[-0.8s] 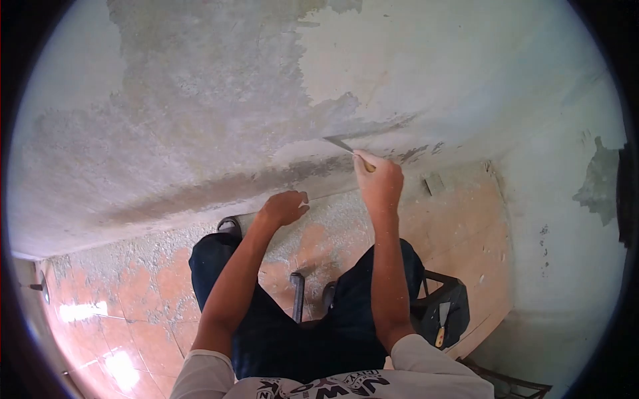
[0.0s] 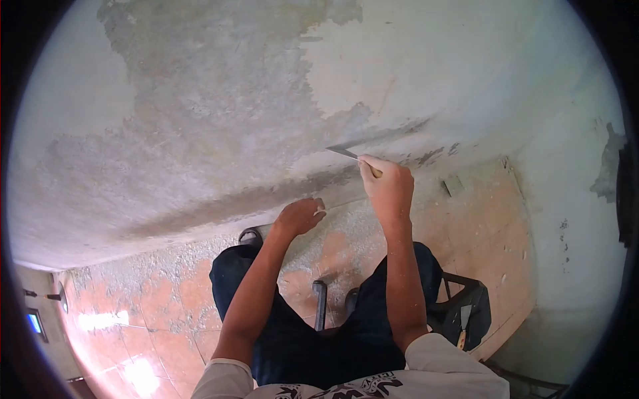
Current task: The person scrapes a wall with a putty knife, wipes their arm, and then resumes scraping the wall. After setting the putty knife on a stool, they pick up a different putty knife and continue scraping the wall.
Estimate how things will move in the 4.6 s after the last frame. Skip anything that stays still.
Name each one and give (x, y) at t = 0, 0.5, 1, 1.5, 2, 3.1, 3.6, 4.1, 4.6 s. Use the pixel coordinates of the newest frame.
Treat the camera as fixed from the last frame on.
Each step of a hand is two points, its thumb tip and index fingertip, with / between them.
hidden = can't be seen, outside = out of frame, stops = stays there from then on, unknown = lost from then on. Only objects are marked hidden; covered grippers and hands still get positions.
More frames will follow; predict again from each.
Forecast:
putty knife with yellow handle: (357, 159) (372, 164) (374, 168) (378, 163) (374, 167) (360, 167) (354, 171) (348, 179) (371, 198)
left hand: (323, 214)/(321, 207) (326, 220)/(323, 214) (329, 221)/(326, 215) (330, 222)/(327, 217) (329, 223)/(326, 217) (325, 213)/(323, 207) (324, 216)/(320, 210) (338, 197)/(335, 179) (350, 214)/(348, 186)
right hand: (363, 160)/(364, 157) (381, 169)/(382, 163) (375, 170)/(375, 166) (389, 168)/(389, 162) (382, 170)/(381, 165) (368, 170)/(372, 166) (360, 173)/(362, 168) (352, 179)/(352, 172) (370, 193)/(371, 206)

